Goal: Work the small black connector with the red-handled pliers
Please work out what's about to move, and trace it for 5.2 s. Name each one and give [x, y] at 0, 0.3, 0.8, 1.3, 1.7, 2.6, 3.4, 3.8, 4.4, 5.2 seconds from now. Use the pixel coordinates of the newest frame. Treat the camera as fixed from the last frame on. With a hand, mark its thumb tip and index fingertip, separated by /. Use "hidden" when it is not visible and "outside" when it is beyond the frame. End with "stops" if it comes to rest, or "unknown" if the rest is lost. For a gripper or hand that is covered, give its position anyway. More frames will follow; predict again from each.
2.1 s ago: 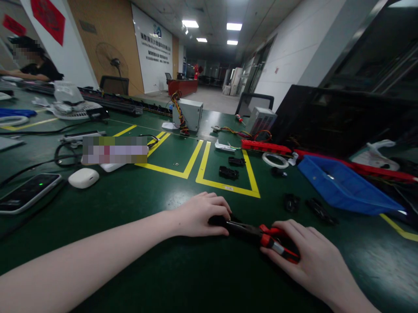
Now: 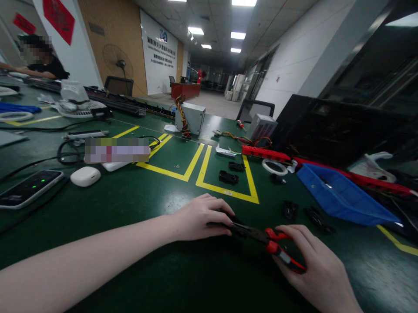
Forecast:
red-handled needle-nose pliers: [270, 242] [272, 241] [269, 242] [265, 240] [269, 241] [259, 246] [259, 247] [261, 248] [258, 248] [263, 248]
small black connector: [227, 226] [227, 226] [227, 226] [227, 224] [228, 224] [219, 229] stops
left hand: [228, 233]/[232, 227] [228, 234]/[233, 229] [228, 234]/[234, 227] [227, 230]/[239, 216] [229, 231]/[238, 218] [231, 249]/[214, 227] stops
right hand: [274, 249]/[276, 228] [279, 247]/[280, 227] [275, 251]/[273, 232] [273, 250]/[268, 232] [280, 251]/[273, 230] [275, 258]/[264, 236] [267, 257]/[261, 232] [264, 260]/[263, 234] [261, 258]/[261, 235] [267, 258]/[267, 233]

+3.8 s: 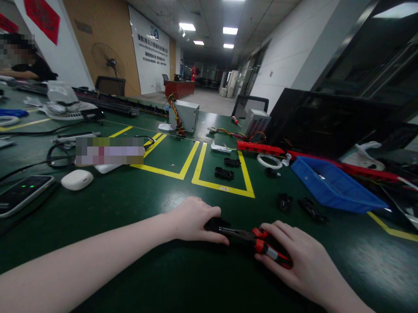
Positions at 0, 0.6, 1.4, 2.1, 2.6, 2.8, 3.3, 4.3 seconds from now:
small black connector: [216, 225] [215, 224] [216, 225] [218, 231] [219, 231] [224, 235] [224, 239] [217, 232]
left hand: [229, 245]/[212, 223] [228, 244]/[212, 223] [229, 243]/[213, 224] [226, 249]/[228, 223] [228, 247]/[230, 221] [227, 235]/[233, 224] [224, 232]/[230, 229] [222, 249]/[230, 227]

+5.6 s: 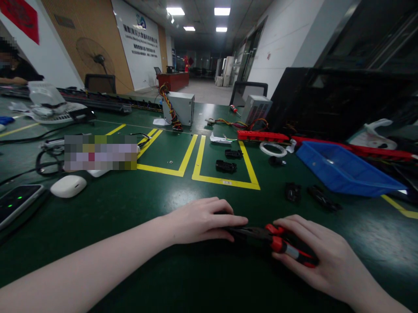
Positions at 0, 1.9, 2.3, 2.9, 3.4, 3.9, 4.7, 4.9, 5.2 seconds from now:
red-handled needle-nose pliers: [274, 239] [274, 232] [273, 234] [270, 234] [268, 229] [267, 227] [256, 224] [259, 228] [266, 230]
small black connector: [232, 233] [234, 227] [223, 222] [221, 220] [222, 221] [226, 223] [216, 212] stops
left hand: [229, 236]/[245, 220] [231, 232]/[241, 214] [227, 232]/[234, 218] [227, 226]/[230, 224] [227, 225]/[228, 226] [226, 227]/[229, 226] [224, 217]/[227, 219] [224, 217]/[228, 220] [225, 220]/[229, 220]
right hand: [279, 248]/[273, 224] [278, 242]/[273, 219] [276, 244]/[273, 222] [274, 244]/[271, 222] [273, 238]/[271, 216] [266, 230]/[268, 215] [250, 230]/[258, 214] [253, 232]/[260, 218] [259, 233]/[265, 222]

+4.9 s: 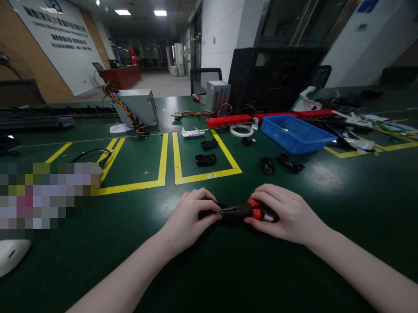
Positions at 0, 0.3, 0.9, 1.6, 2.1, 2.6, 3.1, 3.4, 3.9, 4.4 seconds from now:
red-handled needle-nose pliers: [252, 211] [258, 211] [258, 214] [255, 215] [256, 215] [254, 214] [254, 214] [255, 214] [256, 214] [263, 209]
right hand: [248, 218]/[251, 202] [253, 217]/[255, 204] [254, 218]/[254, 206] [252, 219]/[253, 207] [252, 219]/[254, 205] [251, 218]/[254, 207] [250, 218]/[253, 208] [251, 219]/[255, 209] [253, 218]/[255, 205] [259, 214]/[259, 200]

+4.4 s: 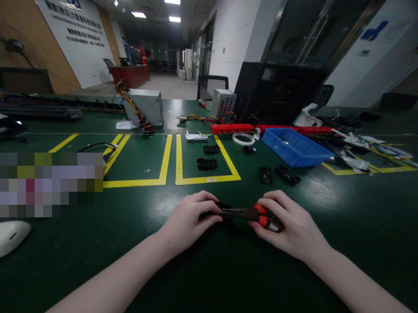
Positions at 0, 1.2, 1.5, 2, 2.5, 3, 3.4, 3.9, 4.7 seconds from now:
red-handled needle-nose pliers: [259, 216] [252, 220] [252, 220] [251, 220] [257, 214] [254, 216] [253, 218] [253, 214] [251, 214]
small black connector: [216, 210] [218, 215] [221, 216] [224, 215] [224, 215] [213, 217] [214, 217] [215, 214] [214, 229]
left hand: [218, 218]/[222, 216] [218, 221]/[224, 215] [217, 222]/[226, 217] [217, 217]/[224, 216] [216, 217]/[221, 219] [219, 218]/[222, 218] [219, 222]/[220, 220] [219, 220]/[221, 214] [218, 238]/[220, 233]
right hand: [255, 220]/[255, 206] [249, 225]/[250, 214] [248, 225]/[250, 214] [247, 225]/[250, 215] [255, 218]/[257, 205] [250, 220]/[253, 208] [249, 222]/[252, 210] [246, 222]/[254, 216] [261, 215]/[248, 204]

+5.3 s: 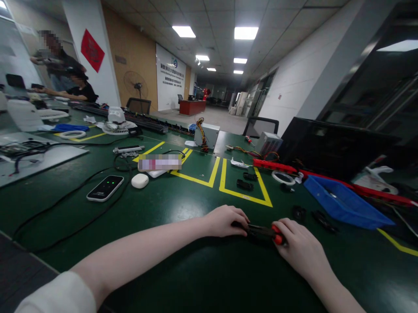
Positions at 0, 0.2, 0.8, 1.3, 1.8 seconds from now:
red-handled needle-nose pliers: [273, 234] [273, 231] [273, 225] [271, 232] [271, 233]
right hand: [278, 237]/[272, 225] [267, 234]/[272, 223] [276, 223]/[274, 220] stops

